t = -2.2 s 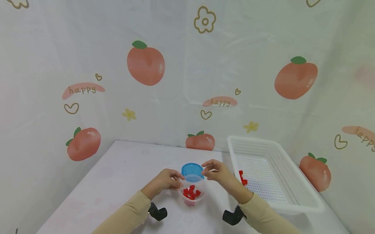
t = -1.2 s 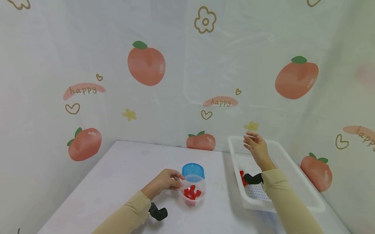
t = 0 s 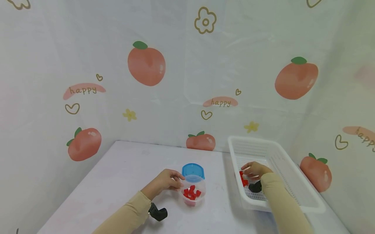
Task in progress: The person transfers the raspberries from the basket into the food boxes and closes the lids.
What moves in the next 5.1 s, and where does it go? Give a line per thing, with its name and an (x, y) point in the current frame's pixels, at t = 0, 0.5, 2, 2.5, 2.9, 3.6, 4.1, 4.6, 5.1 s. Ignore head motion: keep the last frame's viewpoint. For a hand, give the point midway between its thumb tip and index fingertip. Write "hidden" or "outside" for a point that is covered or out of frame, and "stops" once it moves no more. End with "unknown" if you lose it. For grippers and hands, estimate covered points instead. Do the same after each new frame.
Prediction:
red raspberry: (241, 173) (242, 173) (244, 155) (246, 147) (245, 143) (233, 144) (219, 158) (208, 173) (200, 185)
right hand: (243, 174) (243, 176) (243, 157) (244, 149) (244, 145) (231, 147) (216, 162) (205, 175) (197, 187)

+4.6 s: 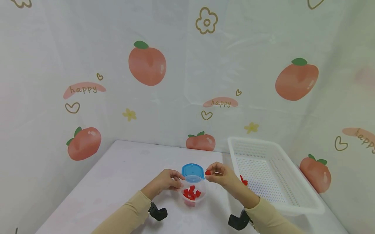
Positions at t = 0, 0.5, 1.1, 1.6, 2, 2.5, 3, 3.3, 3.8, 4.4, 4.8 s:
red raspberry: (208, 173) (200, 185) (199, 186) (199, 187) (196, 196) (196, 196) (196, 196) (196, 196) hidden hidden hidden
right hand: (205, 175) (197, 187) (197, 189) (196, 189) (196, 189) (196, 189) (197, 188) (197, 186) (204, 173) (221, 156) (243, 137)

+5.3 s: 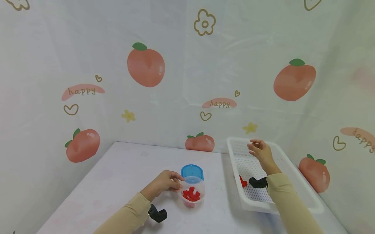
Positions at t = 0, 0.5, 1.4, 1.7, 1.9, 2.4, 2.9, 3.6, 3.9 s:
red raspberry: (244, 183) (244, 183) (244, 183) (244, 183) (244, 183) (244, 183) (246, 181) (246, 160) (244, 152)
right hand: (248, 143) (248, 155) (243, 176) (244, 183) (245, 185) (246, 187) (247, 185) (244, 163) (241, 155)

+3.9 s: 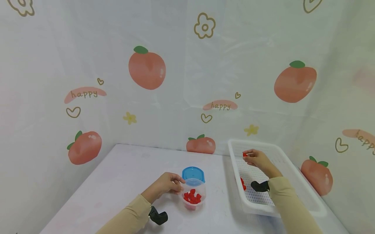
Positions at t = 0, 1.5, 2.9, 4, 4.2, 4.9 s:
red raspberry: (245, 154) (207, 179) (202, 190) (197, 191) stops
right hand: (242, 157) (204, 183) (198, 193) (200, 188) (202, 183) (234, 145)

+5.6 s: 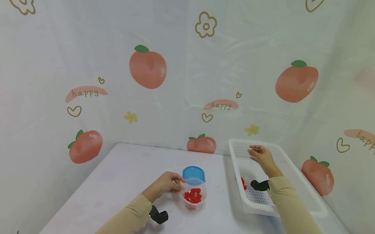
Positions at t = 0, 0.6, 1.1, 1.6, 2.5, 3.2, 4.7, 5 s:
red raspberry: (242, 180) (242, 180) (242, 180) (242, 180) (243, 180) (239, 165) (237, 143) (230, 146)
right hand: (248, 149) (241, 162) (239, 172) (239, 177) (239, 179) (236, 168) (235, 144) (227, 148)

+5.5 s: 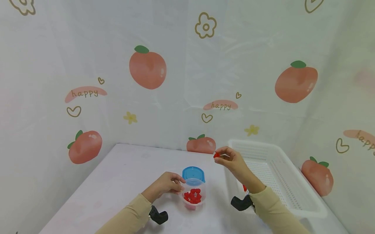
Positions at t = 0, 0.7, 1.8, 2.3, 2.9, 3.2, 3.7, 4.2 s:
red raspberry: (216, 155) (203, 179) (200, 187) (199, 188) (198, 196) stops
right hand: (214, 158) (200, 181) (196, 190) (196, 190) (195, 190) (195, 189) (201, 178) (220, 152)

